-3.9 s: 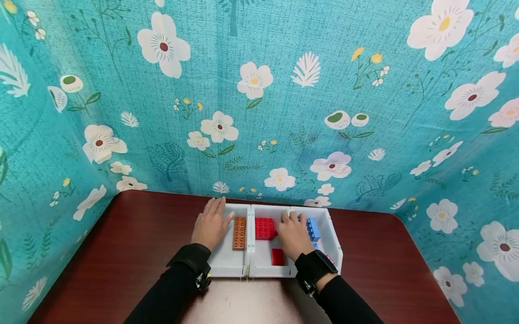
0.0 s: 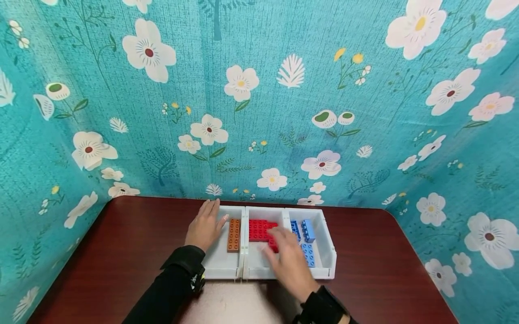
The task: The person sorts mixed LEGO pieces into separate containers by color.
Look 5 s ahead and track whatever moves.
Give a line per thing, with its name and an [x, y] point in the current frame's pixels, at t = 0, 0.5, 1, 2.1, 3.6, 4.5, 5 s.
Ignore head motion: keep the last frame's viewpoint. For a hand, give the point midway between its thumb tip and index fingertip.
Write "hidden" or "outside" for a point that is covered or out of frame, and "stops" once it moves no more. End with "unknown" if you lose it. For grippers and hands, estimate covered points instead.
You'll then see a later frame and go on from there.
right hand: [267, 239] [304, 231] [295, 233] [305, 220] [298, 235] [304, 253] [310, 253]

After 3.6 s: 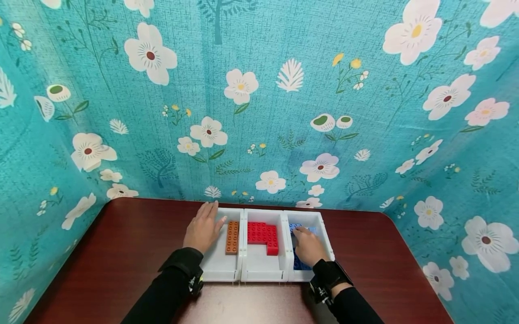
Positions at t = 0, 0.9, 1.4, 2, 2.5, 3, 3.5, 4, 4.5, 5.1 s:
blue LEGO brick: [297, 261] [297, 261] [297, 261] [299, 254] [300, 252] [296, 240] stops
right hand: [297, 237] [302, 255] [308, 255] [294, 259] [296, 255] [296, 239] [291, 244] [295, 244] [294, 249] [295, 248]

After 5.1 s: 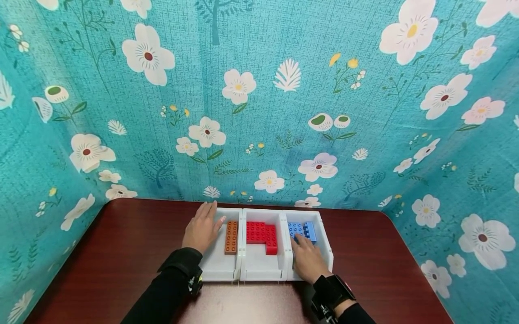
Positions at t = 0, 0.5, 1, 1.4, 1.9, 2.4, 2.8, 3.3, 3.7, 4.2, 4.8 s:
blue LEGO brick: hidden [310, 258] [302, 253] [299, 258] [298, 256] [298, 251] stops
right hand: [293, 247] [312, 243] [304, 266] [300, 261] [302, 261] [301, 257] [300, 256] [301, 257] [301, 253] [302, 248] [308, 243]

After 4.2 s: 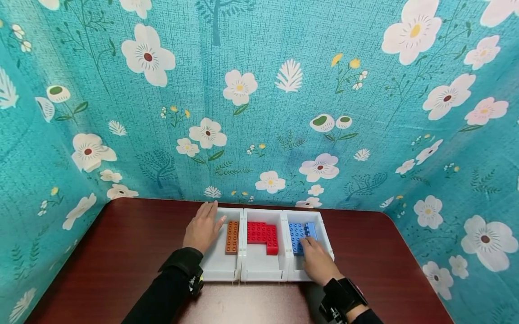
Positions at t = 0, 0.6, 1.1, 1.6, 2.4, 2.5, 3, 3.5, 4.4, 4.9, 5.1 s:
blue LEGO brick: [298, 249] [298, 249] [298, 249] [298, 249] [302, 262] [303, 262] [300, 257] [299, 251] stops
blue LEGO brick: [311, 230] [311, 231] [311, 231] [311, 235] hidden hidden hidden hidden [312, 255] [315, 263] [316, 266]
right hand: [304, 250] [310, 245] [310, 245] [310, 247] [312, 256] [312, 258] [301, 259] [298, 253] [313, 256] [316, 249] [317, 249]

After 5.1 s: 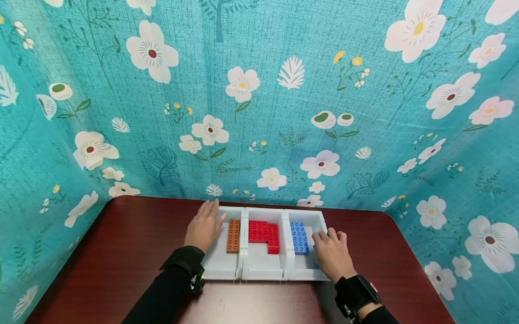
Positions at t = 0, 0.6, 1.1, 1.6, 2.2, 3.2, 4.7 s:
blue LEGO brick: [315, 263] [312, 260] [303, 261] [303, 257] [302, 256] [302, 257] [303, 261]
left hand: [221, 209] [221, 209] [220, 209] [221, 209] [220, 209] [220, 209] [217, 221]
right hand: [317, 246] [317, 247] [310, 261] [297, 268] [296, 265] [297, 265] [318, 227]

